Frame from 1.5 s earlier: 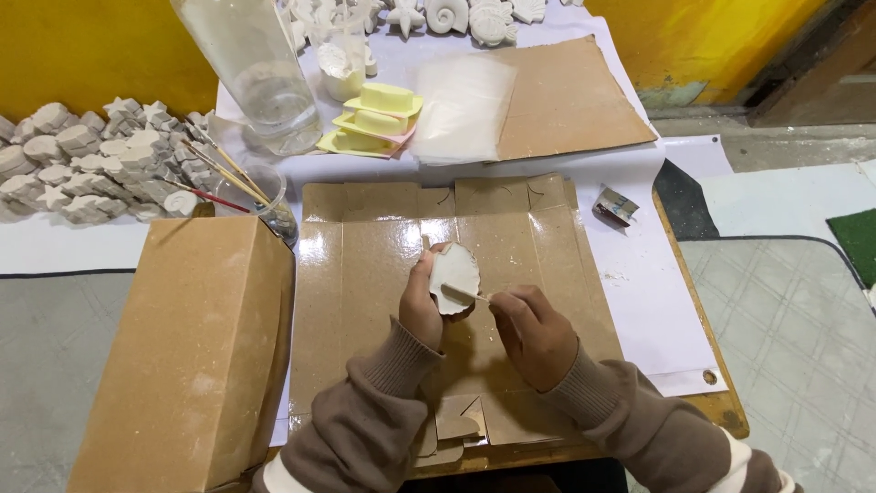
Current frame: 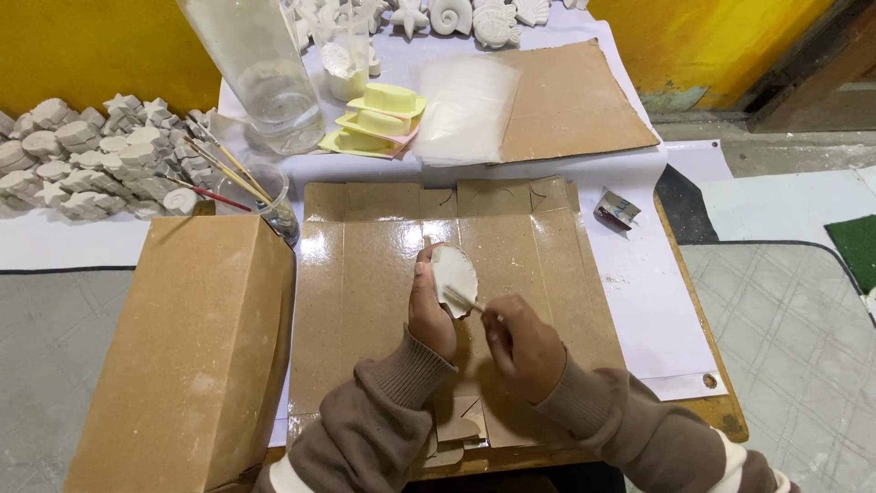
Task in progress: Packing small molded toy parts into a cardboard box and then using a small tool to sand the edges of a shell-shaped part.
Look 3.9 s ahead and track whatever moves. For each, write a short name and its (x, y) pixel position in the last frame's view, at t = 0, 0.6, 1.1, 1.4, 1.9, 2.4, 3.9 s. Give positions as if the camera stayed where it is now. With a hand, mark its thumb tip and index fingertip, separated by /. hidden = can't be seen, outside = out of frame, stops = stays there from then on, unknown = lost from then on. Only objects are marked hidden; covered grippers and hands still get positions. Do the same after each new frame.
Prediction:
white shell-shaped molded part: (453, 279) (459, 283) (473, 285) (474, 289) (482, 302) stops
small thin sanding stick: (467, 300) (475, 290) (484, 273) (485, 272) (492, 285) (494, 288) (496, 291)
left hand: (417, 268)/(449, 247) (422, 267)/(460, 252) (443, 263)/(480, 261) (447, 259)/(479, 260) (464, 271)/(494, 273) (465, 270)/(496, 275) (474, 271)/(504, 280)
right hand: (498, 321)/(488, 321) (497, 310)/(495, 304) (512, 288)/(508, 286) (516, 281)/(508, 282) (523, 273)/(514, 279) stops

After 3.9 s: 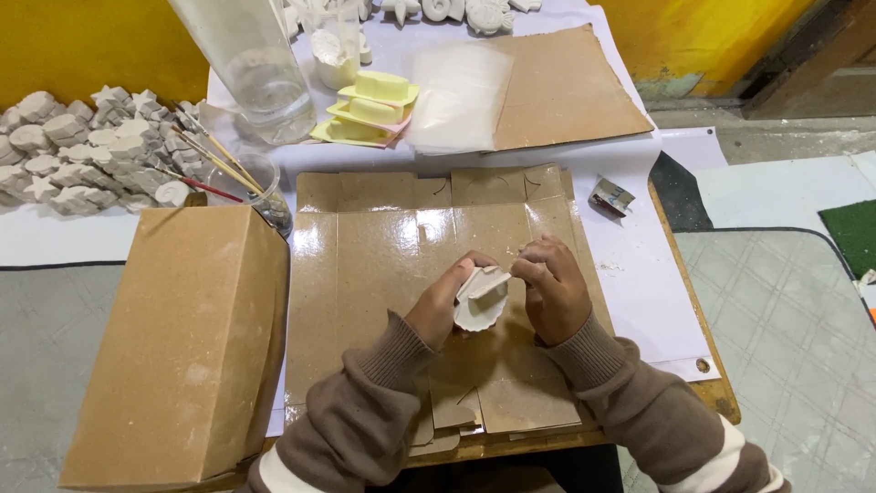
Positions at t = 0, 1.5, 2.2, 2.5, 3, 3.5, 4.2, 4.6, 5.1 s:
white shell-shaped molded part: (480, 299) (472, 288) (457, 271) (455, 271) (454, 270) (453, 273) (447, 271) stops
small thin sanding stick: (491, 283) (488, 279) (471, 285) (470, 284) (469, 283) (471, 271) (462, 289) (465, 280) (463, 280)
left hand: (469, 264)/(498, 272) (454, 256)/(484, 262) (431, 243)/(464, 242) (427, 242)/(461, 244) (422, 247)/(459, 242) (419, 248)/(455, 242) (412, 254)/(438, 236) (406, 259)/(429, 235) (405, 261)/(430, 234)
right hand: (519, 261)/(513, 272) (518, 263)/(509, 272) (498, 292)/(491, 296) (489, 294)/(484, 295) (492, 305)/(484, 298) (494, 292)/(489, 288) (478, 314)/(477, 307) stops

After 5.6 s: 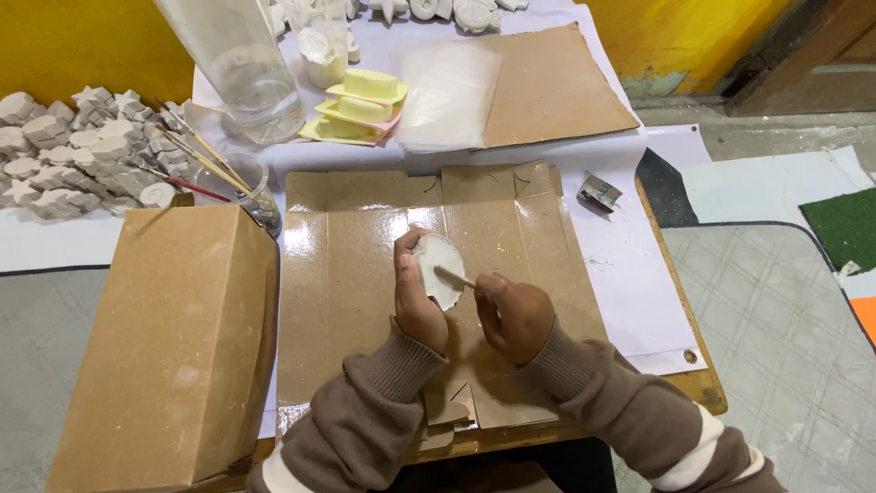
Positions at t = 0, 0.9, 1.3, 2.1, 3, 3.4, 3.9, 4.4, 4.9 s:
white shell-shaped molded part: (441, 270) (445, 270) (447, 271) (460, 279) (464, 285) (466, 290) (471, 294) (464, 288) (464, 287)
small thin sanding stick: (457, 277) (458, 277) (461, 268) (471, 260) (473, 268) (478, 280) (482, 277) (478, 283) (477, 283)
left hand: (401, 258)/(428, 235) (406, 254)/(440, 240) (412, 249)/(447, 243) (432, 250)/(466, 252) (442, 256)/(472, 259) (452, 257)/(481, 264) (458, 261)/(486, 267) (449, 256)/(479, 259) (448, 253)/(478, 262)
right hand: (481, 295)/(476, 290) (485, 287)/(480, 287) (487, 280)/(481, 279) (499, 265)/(492, 267) (505, 260)/(497, 268) (512, 256)/(500, 272) (514, 257)/(501, 273) (513, 260)/(501, 276) (507, 260)/(499, 277)

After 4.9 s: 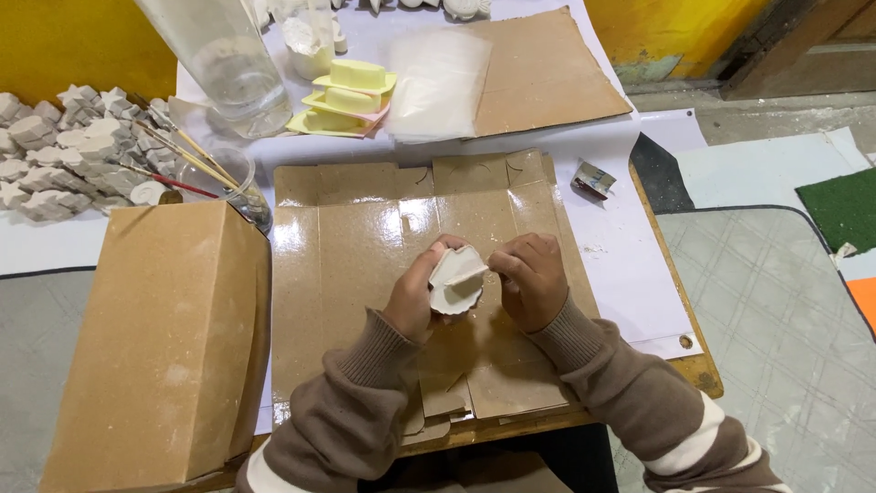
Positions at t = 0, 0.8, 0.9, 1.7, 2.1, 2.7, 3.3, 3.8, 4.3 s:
white shell-shaped molded part: (456, 279) (457, 278) (454, 275) (445, 268) (443, 267) (447, 269) (454, 277) stops
left hand: (439, 246)/(470, 254) (434, 246)/(466, 251) (429, 244)/(462, 246) (416, 239)/(449, 240) (414, 237)/(449, 241) (423, 239)/(457, 243) (433, 242)/(466, 250) (444, 248)/(477, 258) (441, 248)/(473, 255)
right hand: (499, 251)/(491, 269) (496, 256)/(489, 265) (496, 260)/(490, 269) (485, 276)/(477, 277) (481, 282)/(474, 280) (487, 270)/(482, 271) (495, 262)/(488, 265) (497, 255)/(490, 265) (499, 255)/(491, 268)

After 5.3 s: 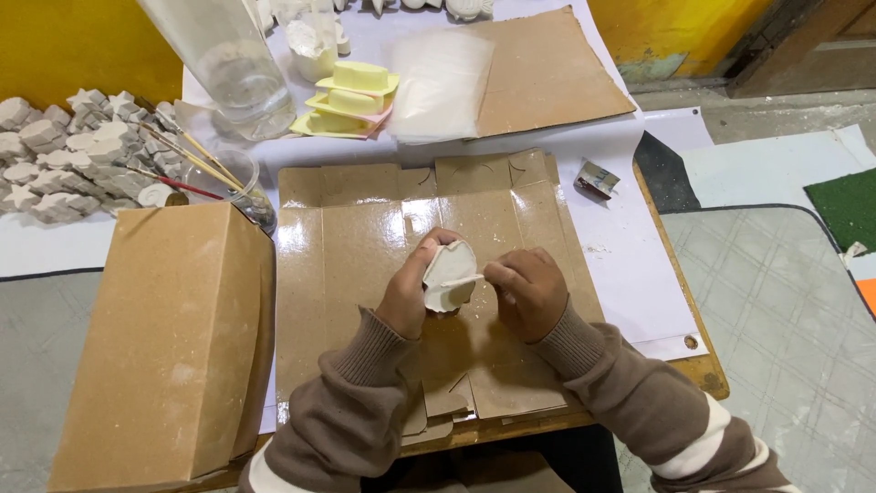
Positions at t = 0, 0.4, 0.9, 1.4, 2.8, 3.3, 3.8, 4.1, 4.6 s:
white shell-shaped molded part: (449, 277) (443, 270) (434, 263) (431, 261) stops
small thin sanding stick: (464, 281) (459, 271) (446, 280) (442, 279) (442, 279) (441, 277) (440, 281) (444, 272) (441, 278)
left hand: (431, 243)/(461, 249) (412, 244)/(448, 240) (393, 248)/(420, 231) (389, 250)/(413, 226) (395, 258)/(415, 230) stops
right hand: (493, 267)/(483, 273) (485, 280)/(476, 281) (471, 297)/(462, 291) (463, 304)/(456, 294) (461, 312)/(456, 299) (459, 309)/(456, 300) (461, 313)/(455, 303) (463, 303)/(458, 294) (459, 311)/(455, 300)

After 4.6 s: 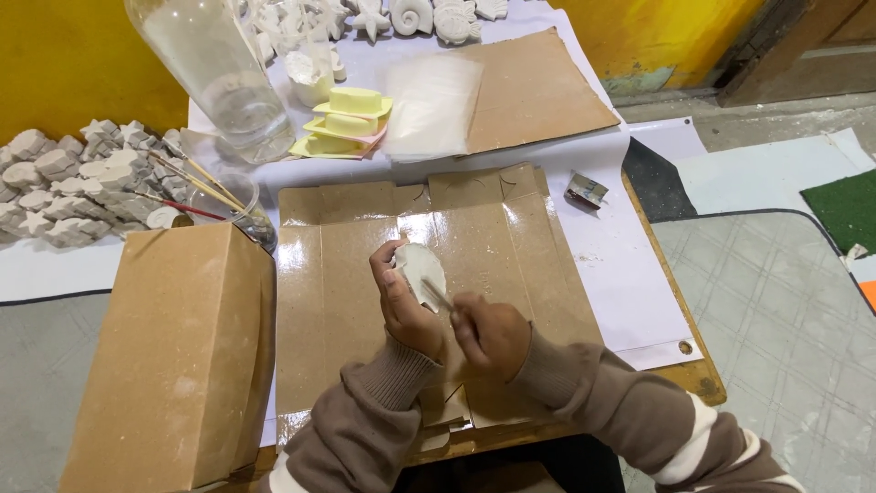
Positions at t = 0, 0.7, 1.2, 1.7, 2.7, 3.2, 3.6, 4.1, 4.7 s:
white shell-shaped molded part: (420, 277) (419, 277) (419, 279) (422, 277) (437, 279) (440, 280) (448, 285) stops
small thin sanding stick: (438, 292) (438, 295) (440, 287) (443, 280) (452, 266) (451, 266) (458, 257) (455, 271) (459, 266)
left hand: (387, 274)/(405, 246) (382, 272)/(403, 244) (384, 275)/(404, 247) (388, 274)/(409, 248) (404, 259)/(432, 250) (408, 255)/(441, 254) (418, 260)/(449, 257) (416, 257)/(444, 255) (425, 260)/(456, 264)
right hand: (457, 323)/(453, 312) (458, 326)/(452, 311) (459, 319)/(450, 305) (464, 312)/(454, 298) (480, 287)/(465, 272) (477, 283)/(466, 271) (481, 276)/(471, 267) (482, 269)/(470, 266) (485, 264)/(479, 268)

